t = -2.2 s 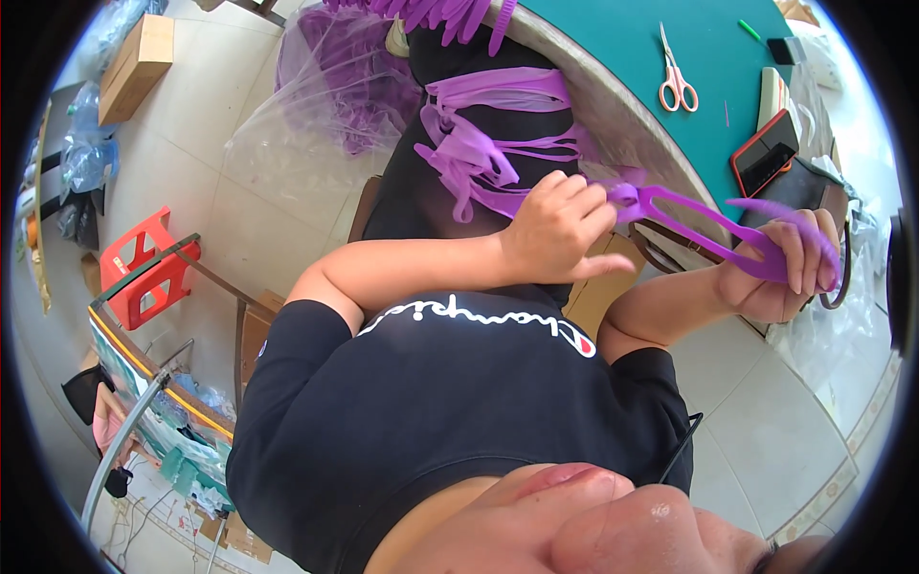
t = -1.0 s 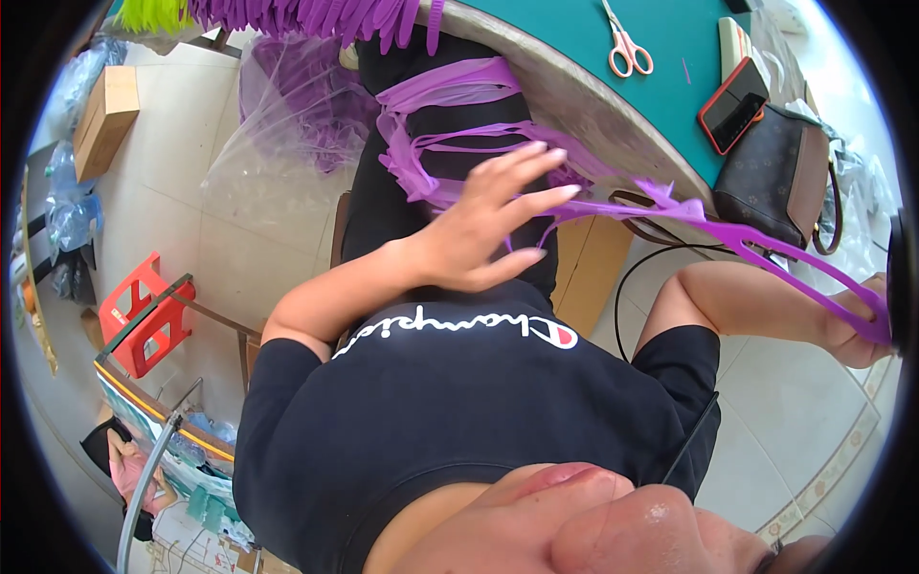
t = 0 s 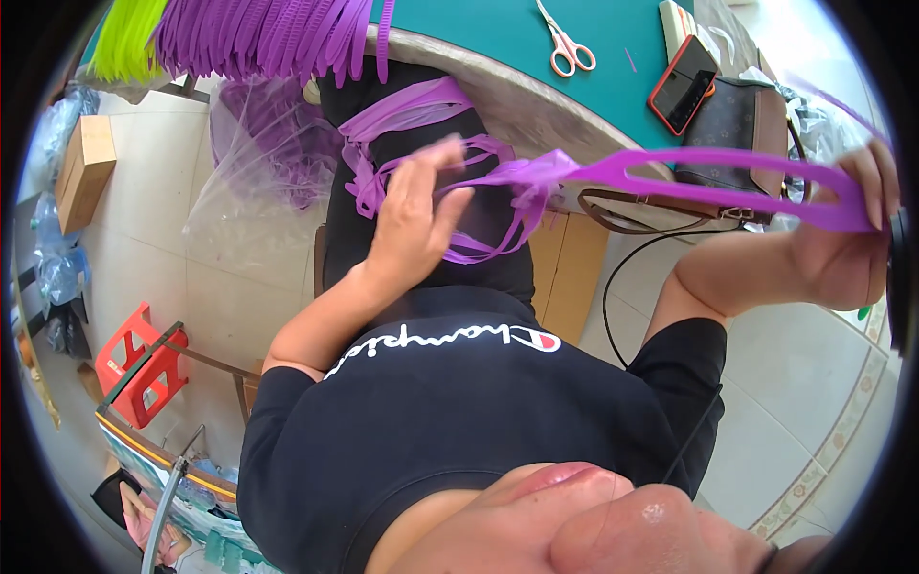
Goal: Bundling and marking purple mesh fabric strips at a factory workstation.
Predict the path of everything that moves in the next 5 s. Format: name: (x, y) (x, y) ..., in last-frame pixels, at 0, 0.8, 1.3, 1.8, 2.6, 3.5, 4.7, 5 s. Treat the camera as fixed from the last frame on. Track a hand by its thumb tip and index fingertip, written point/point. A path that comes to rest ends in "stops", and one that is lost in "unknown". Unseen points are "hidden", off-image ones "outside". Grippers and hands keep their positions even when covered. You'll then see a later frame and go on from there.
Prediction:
purple silicone split strap: (689, 175) (453, 146) (415, 165) (419, 161) (410, 160) (385, 231) (435, 230) (436, 167)
green-handled pick tool: (864, 311) (461, 29) (588, 175) (567, 153) (553, 163) (649, 96) (501, 198) (542, 175)
left hand: (469, 188)/(462, 164) (495, 177)/(509, 162) (455, 172)/(463, 142) (450, 171)/(430, 116) (447, 172)/(427, 117) (364, 244)/(357, 181) (426, 224)/(427, 207) (420, 162)/(428, 151)

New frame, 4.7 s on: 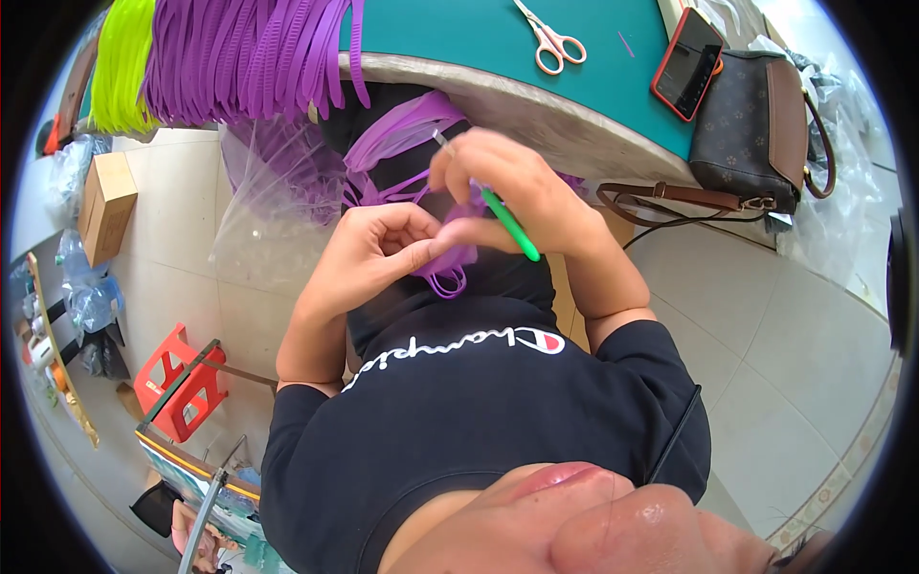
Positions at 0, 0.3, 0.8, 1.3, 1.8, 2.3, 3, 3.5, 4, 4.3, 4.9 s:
purple silicone split strap: (449, 247) (443, 184) (444, 173) (378, 210) (422, 167) (405, 87) outside (361, 18) hidden hidden hidden
green-handled pick tool: (504, 217) (545, 189) (530, 196) (613, 148) (544, 148) outside hidden hidden (565, 154) (550, 197) (515, 187)
left hand: (435, 246)/(435, 229) (423, 184)/(431, 172) (424, 186)/(425, 170) (368, 207)/(372, 196) (395, 197)/(390, 176) (370, 208)/(369, 202) (304, 70)/(324, 60) (321, 168)/(310, 156) (372, 206)/(368, 198) (448, 215)/(450, 202) (454, 201)/(463, 189)
right hand: (444, 232)/(477, 192) (477, 180)/(479, 165) (464, 186)/(465, 178) (558, 120)/(554, 111) (474, 140)/(459, 140) unknown

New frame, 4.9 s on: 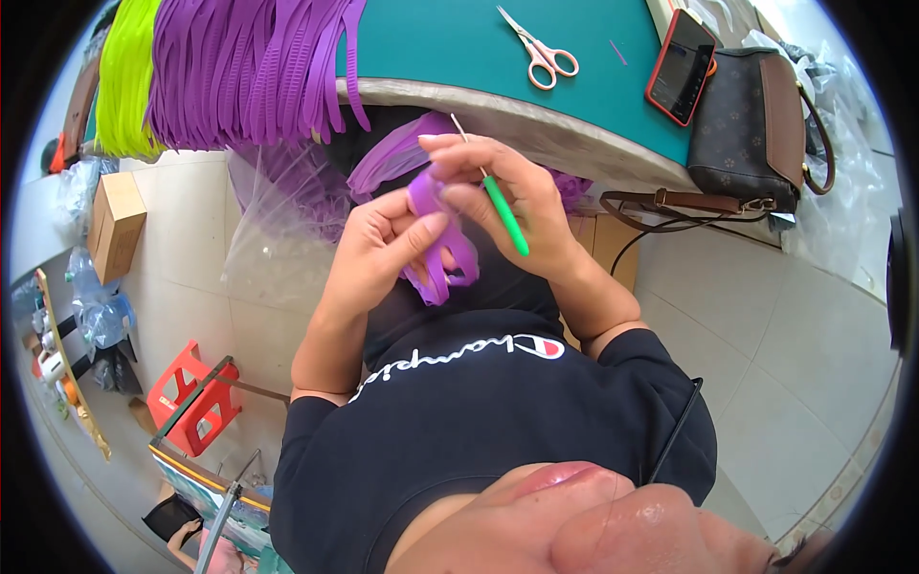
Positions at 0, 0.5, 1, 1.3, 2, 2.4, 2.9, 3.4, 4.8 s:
purple silicone split strap: (435, 230) (422, 220) (433, 209) (433, 210) (422, 264) (392, 231) (416, 217) (457, 273) (412, 185)
green-handled pick tool: (501, 208) (524, 196) (532, 180) (533, 185) (722, 166) (679, 135) (497, 229) (543, 266) (530, 213)
left hand: (443, 225)/(452, 212) (411, 212)/(412, 188) (418, 204)/(413, 188) (420, 204)/(412, 187) (368, 311)/(381, 267) (326, 267)/(320, 227) (389, 222)/(367, 177) (432, 298)/(429, 286) (400, 219)/(380, 178)
right hand: (457, 191)/(455, 158) (459, 208)/(459, 196) (472, 190)/(471, 185) (471, 191)/(473, 187) (688, 111)/(692, 114) (643, 117)/(638, 117) (436, 217)/(451, 208) (466, 261)/(492, 253) (474, 170)/(478, 159)

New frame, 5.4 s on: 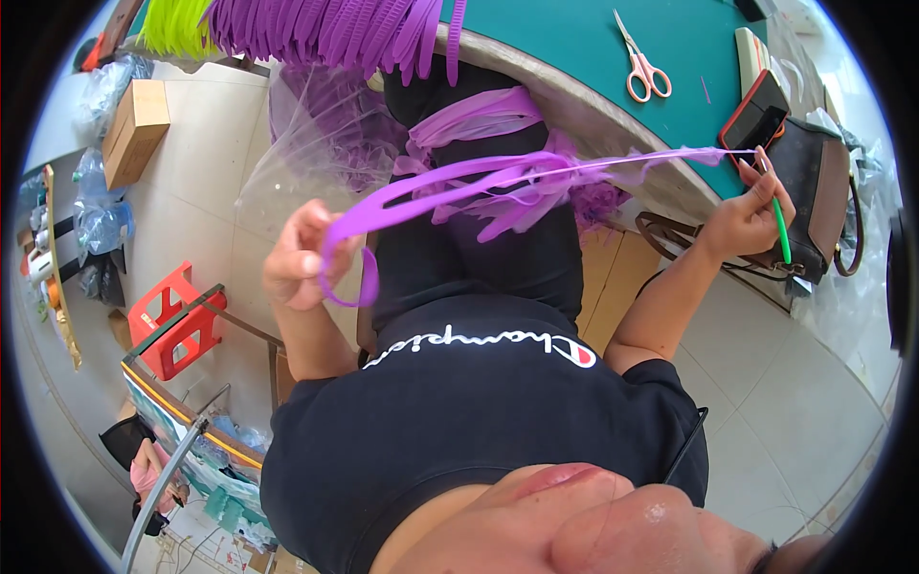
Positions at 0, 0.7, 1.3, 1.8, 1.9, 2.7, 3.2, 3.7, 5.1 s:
purple silicone split strap: (416, 194) (344, 253) (362, 252) (493, 199) (503, 198) (492, 160) (502, 185) (497, 135) (486, 137)
green-handled pick tool: (780, 224) (731, 200) (539, 197) (558, 207) (571, 199) (688, 179) (642, 110) (594, 233) (580, 246)
pink-handled scissors: (640, 63) (640, 63) (640, 63) (640, 63) (640, 63) (640, 63) (636, 84) (554, 224) (542, 239)
left hand: (315, 270)/(320, 209) (255, 304)/(239, 237) (249, 344)/(221, 302) (487, 215)/(488, 184) (496, 225)/(498, 211) (488, 159)/(507, 144) (494, 218)/(505, 200) (520, 187)/(499, 103) (518, 196)/(486, 103)
right hand: (771, 173)/(769, 178) (697, 193)/(690, 192) (500, 186)/(507, 179) (527, 174)/(535, 170) (535, 175)/(546, 165) (664, 128)/(649, 114) (649, 110)/(658, 92) (549, 259)/(546, 221) (545, 271)/(533, 240)

